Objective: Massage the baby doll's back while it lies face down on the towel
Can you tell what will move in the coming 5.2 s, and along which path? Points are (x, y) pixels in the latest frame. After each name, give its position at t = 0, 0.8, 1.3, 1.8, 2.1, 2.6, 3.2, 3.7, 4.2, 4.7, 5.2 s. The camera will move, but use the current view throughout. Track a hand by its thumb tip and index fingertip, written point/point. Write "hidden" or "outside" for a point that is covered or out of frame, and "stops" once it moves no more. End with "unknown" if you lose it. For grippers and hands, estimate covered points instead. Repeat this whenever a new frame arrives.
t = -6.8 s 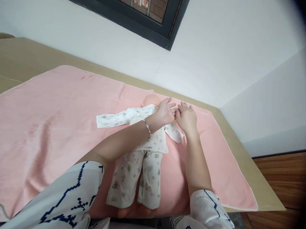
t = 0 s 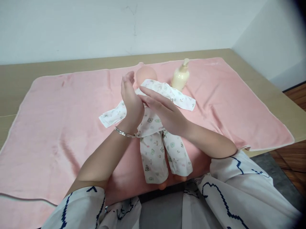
left hand: (123, 75)/(135, 73) (143, 92)/(146, 87) (136, 84)/(141, 83) (137, 85)/(140, 82) (142, 92)/(143, 85) (148, 98)/(147, 90) (150, 99)/(149, 92) (145, 96)/(143, 95) (149, 96)/(146, 91) (149, 96)/(143, 88) (152, 101)/(147, 93)
right hand: (144, 99)/(131, 89) (150, 104)/(147, 92) (147, 104)/(142, 94) (147, 104)/(146, 93) (151, 92)/(156, 84) (154, 91)/(154, 84) (152, 92)/(153, 87) (155, 96)/(156, 100) (155, 96)/(157, 99) (154, 94)/(155, 89) (153, 92)/(153, 89)

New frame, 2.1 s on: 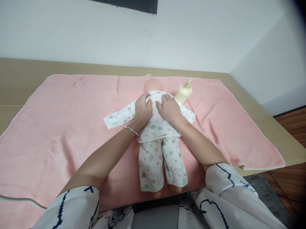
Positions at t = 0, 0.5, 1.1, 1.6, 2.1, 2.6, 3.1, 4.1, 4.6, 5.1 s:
left hand: (149, 100)/(151, 94) (154, 107)/(153, 99) (155, 107)/(154, 102) (151, 104)/(149, 104) (154, 105)/(152, 101) (155, 105)/(150, 97) (157, 110)/(153, 102) (153, 105)/(153, 100) (156, 114)/(156, 108) unknown
right hand: (157, 102)/(162, 95) (160, 101)/(159, 95) (158, 102)/(158, 97) (160, 106)/(160, 110) (160, 106)/(161, 109) (159, 104)/(160, 99) (159, 102)/(159, 100) (156, 109)/(158, 99) (157, 103)/(153, 99) (157, 107)/(155, 101)

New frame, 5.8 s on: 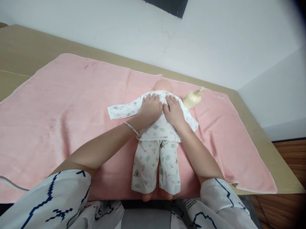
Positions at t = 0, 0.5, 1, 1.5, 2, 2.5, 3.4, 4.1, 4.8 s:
left hand: (160, 102)/(159, 97) (161, 113)/(162, 106) (159, 101)/(159, 100) (160, 103)/(159, 100) (161, 111)/(161, 107) (159, 101)/(159, 98) (159, 97)/(161, 93) (162, 101)/(162, 95) (189, 85)/(198, 94)
right hand: (165, 104)/(166, 96) (165, 104)/(165, 96) (164, 109)/(163, 102) (165, 106)/(164, 100) (166, 103)/(165, 96) (165, 105)/(163, 98) (164, 107)/(159, 97) (174, 100)/(170, 91) (197, 95)/(196, 79)

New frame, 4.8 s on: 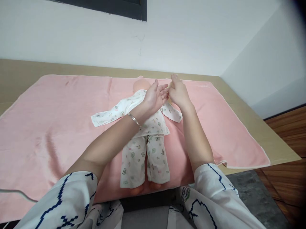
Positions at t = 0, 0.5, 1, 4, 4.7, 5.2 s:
left hand: (157, 79)/(171, 87) (155, 79)/(171, 86) (139, 88)/(158, 92) unknown
right hand: (171, 87)/(167, 74) (172, 89)/(167, 78) (166, 88)/(163, 82) (129, 116)/(121, 96) (139, 105)/(137, 97) (139, 106)/(141, 97)

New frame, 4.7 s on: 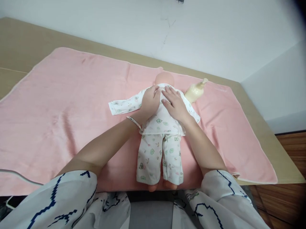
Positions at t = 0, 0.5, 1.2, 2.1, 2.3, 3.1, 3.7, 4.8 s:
left hand: (159, 90)/(163, 90) (159, 90)/(163, 91) (158, 90)/(162, 92) (161, 98)/(163, 92) (161, 98)/(163, 91) (160, 97)/(163, 92) (162, 99)/(162, 90) (165, 104)/(165, 94)
right hand: (163, 100)/(161, 91) (163, 101)/(164, 91) (166, 101)/(169, 92) (165, 100)/(167, 90) (165, 100)/(167, 91) (168, 100)/(165, 94) (167, 99)/(166, 91) (168, 97)/(168, 90)

